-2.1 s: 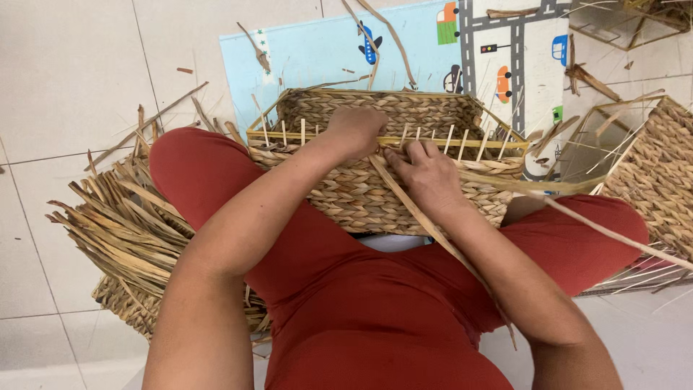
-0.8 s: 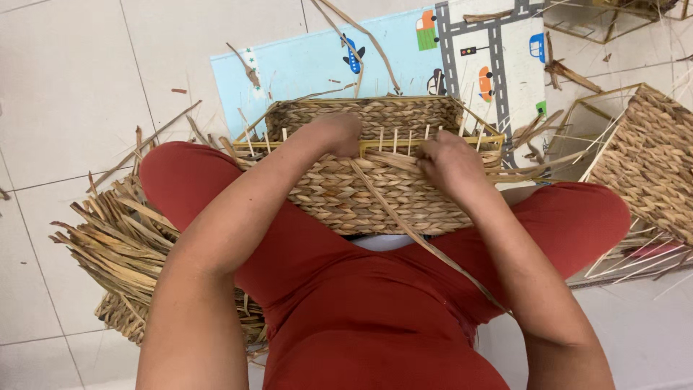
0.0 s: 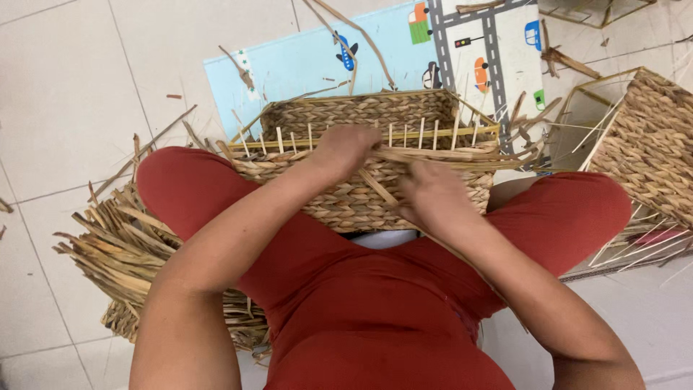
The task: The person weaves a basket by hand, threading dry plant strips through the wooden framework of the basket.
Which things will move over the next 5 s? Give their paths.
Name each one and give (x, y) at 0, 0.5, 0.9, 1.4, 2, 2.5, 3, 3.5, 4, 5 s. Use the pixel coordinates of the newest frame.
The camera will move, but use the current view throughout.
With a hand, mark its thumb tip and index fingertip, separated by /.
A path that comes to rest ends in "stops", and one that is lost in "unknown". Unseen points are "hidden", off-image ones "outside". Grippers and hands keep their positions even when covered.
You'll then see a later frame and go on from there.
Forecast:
bunch of dry weaving strips: (433, 160) (459, 162) (425, 141) (418, 165) (434, 164) (427, 162) (420, 133) (414, 161) (435, 161) (442, 138)
left hand: (371, 149)/(373, 149) (372, 146)/(371, 147) (369, 151)/(369, 150) (375, 146)/(372, 152) (380, 145)/(374, 146) (387, 150)/(384, 149) (389, 150)/(385, 148) (391, 142)/(391, 147) (390, 140)/(382, 139) (399, 150)/(397, 151)
right hand: (408, 195)/(416, 182) (395, 160)/(386, 149) (389, 147)/(384, 121) (420, 150)/(414, 136) (464, 168)/(461, 164) (446, 175)/(450, 168) (405, 142)/(403, 134) (415, 156)/(415, 145) (476, 166)/(468, 164) (414, 145)/(411, 143)

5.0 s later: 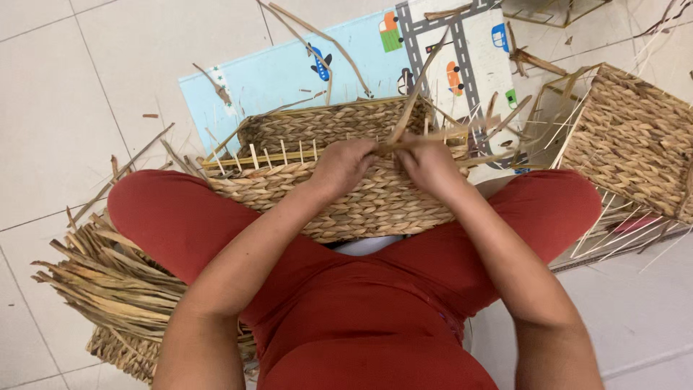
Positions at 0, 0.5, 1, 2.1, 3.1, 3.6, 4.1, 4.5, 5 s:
bunch of dry weaving strips: (417, 141) (402, 152) (398, 159) (419, 162) (423, 141) (441, 147) (447, 135) (442, 132) (435, 122)
left hand: (376, 155)/(374, 157) (371, 148)/(373, 150) (373, 147)/(366, 154) (381, 158)/(387, 150) (387, 148)/(388, 149) (386, 141)/(381, 137) (392, 150)/(392, 151) stops
right hand: (389, 150)/(387, 148) (399, 159)/(397, 157) (422, 166)/(411, 159) (430, 160)/(436, 156) (422, 152)/(419, 143) (479, 147)/(487, 144) (426, 160)/(424, 152) (425, 153)/(421, 146) (428, 146)/(419, 139)

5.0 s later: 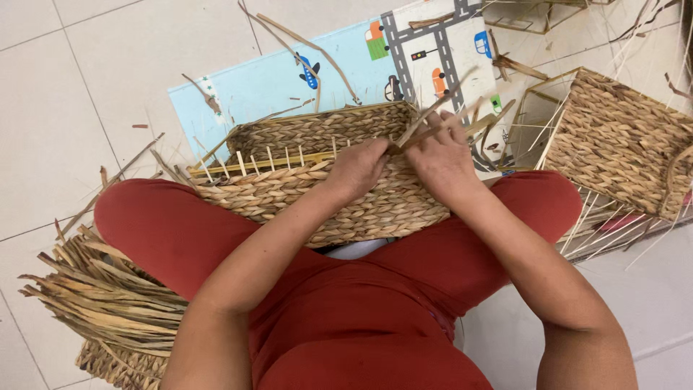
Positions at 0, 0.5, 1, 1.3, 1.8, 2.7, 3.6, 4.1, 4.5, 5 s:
rectangular woven basket with upright stakes: (323, 179) (319, 179) (308, 178) (306, 179) (303, 177) (314, 181) (316, 173) (320, 177) (315, 179) (306, 185)
bunch of dry weaving strips: (424, 130) (426, 151) (409, 162) (410, 165) (420, 170) (432, 134) (440, 153) (441, 143) (433, 138) (448, 144)
left hand: (387, 156)/(385, 157) (388, 161)/(387, 162) (385, 151)/(385, 150) (380, 154)/(380, 161) (387, 154)/(392, 151) (396, 155)/(395, 161) (405, 150)/(411, 146) (418, 150)/(418, 153) (416, 155)/(413, 151) (424, 153)/(425, 153)
right hand: (418, 153)/(409, 147) (411, 167)/(406, 162) (409, 171)/(407, 160) (412, 157)/(411, 149) (421, 176)/(432, 164) (415, 158)/(411, 157) (449, 166)/(452, 151) (453, 145)/(464, 130) (430, 149)/(427, 143) (443, 151)/(445, 143)

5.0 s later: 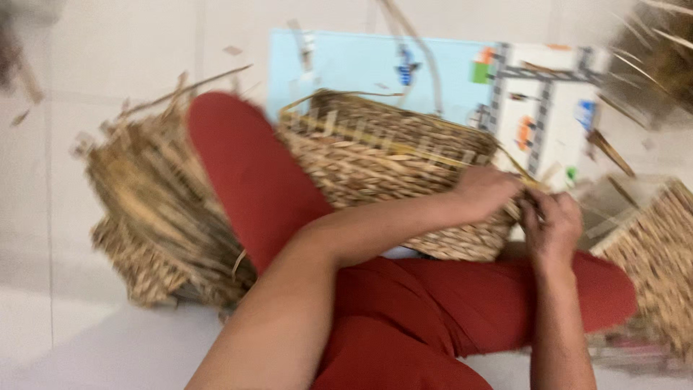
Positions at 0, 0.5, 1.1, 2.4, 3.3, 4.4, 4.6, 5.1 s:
bunch of dry weaving strips: (531, 195) (512, 180) (539, 187) (541, 182) (526, 176) (547, 187) stops
long flat dry plant strip: hidden hidden hidden hidden hidden (101, 207) (100, 208) (106, 225)
large bundle of dry plant strips: (162, 206) (162, 206) (173, 207) (198, 206) (171, 215) (162, 225) stops
left hand: (500, 193)/(501, 194) (221, 117)/(218, 100) (171, 216)/(167, 210) (313, 177)/(303, 175) (201, 229)/(160, 232) (156, 231)/(162, 232) (159, 231)/(148, 239) (172, 231)/(169, 239)
right hand: (523, 199)/(530, 194) (518, 177)/(535, 190) (549, 180)/(563, 179) (532, 180)/(545, 170) (515, 143)/(533, 137) (560, 158)/(582, 146) (558, 162)/(580, 150) (550, 159)/(569, 151)

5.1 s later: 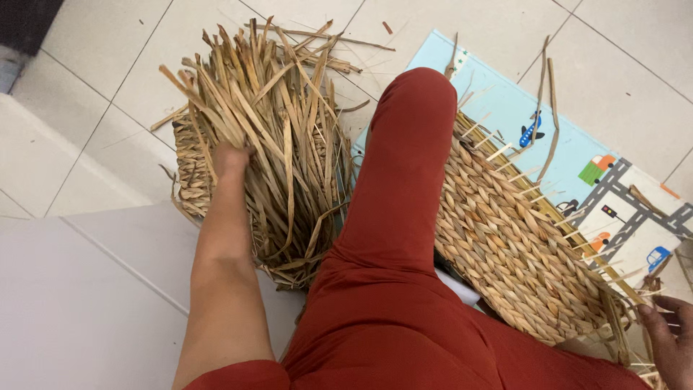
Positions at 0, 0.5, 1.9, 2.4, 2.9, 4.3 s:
bunch of dry weaving strips: (619, 320) (621, 319) (609, 328) (581, 330) (561, 327) (627, 340)
long flat dry plant strip: (206, 110) (197, 82) (671, 366) outside outside outside
left hand: (252, 151)/(244, 156) (216, 107)/(220, 122) (520, 205)/(519, 204) (594, 318)/(596, 313) (580, 316)/(575, 314) (590, 315)/(587, 309)
right hand: (639, 298)/(658, 300) (643, 300)/(651, 298) outside (619, 350)/(626, 340) (579, 316)/(582, 302) (577, 340)/(588, 333)

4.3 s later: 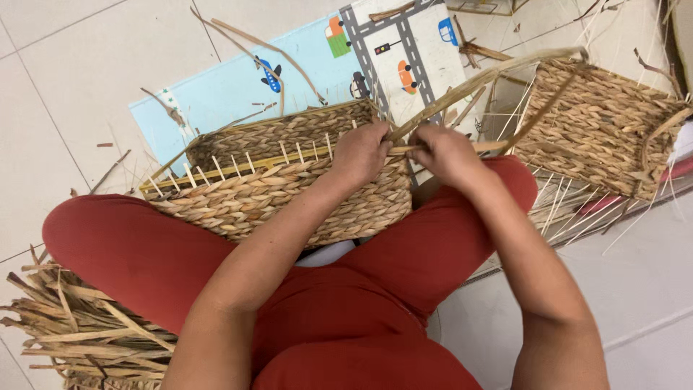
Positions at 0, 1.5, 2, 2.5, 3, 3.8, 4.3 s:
rectangular woven basket with upright stakes: (284, 178) (287, 176) (288, 175) (287, 176) (287, 175) (296, 174) (299, 169)
bunch of dry weaving strips: (444, 114) (417, 153) (416, 152) (426, 158) (425, 155) (435, 155) (435, 155)
long flat dry plant strip: (498, 144) (445, 140) (444, 137) (472, 104) (364, 178) (467, 112) (483, 113)
left hand: (390, 144)/(385, 142) (384, 133)/(384, 125) (382, 146)/(384, 134) (385, 149)/(397, 137) (388, 141)/(393, 141) (404, 118)/(407, 114) (404, 129)/(408, 129)
right hand: (409, 166)/(410, 151) (400, 139)/(401, 141) (401, 138)/(410, 129) (458, 99)/(456, 80) (430, 124)/(434, 118) (526, 93)/(523, 86) (551, 85)/(539, 97)

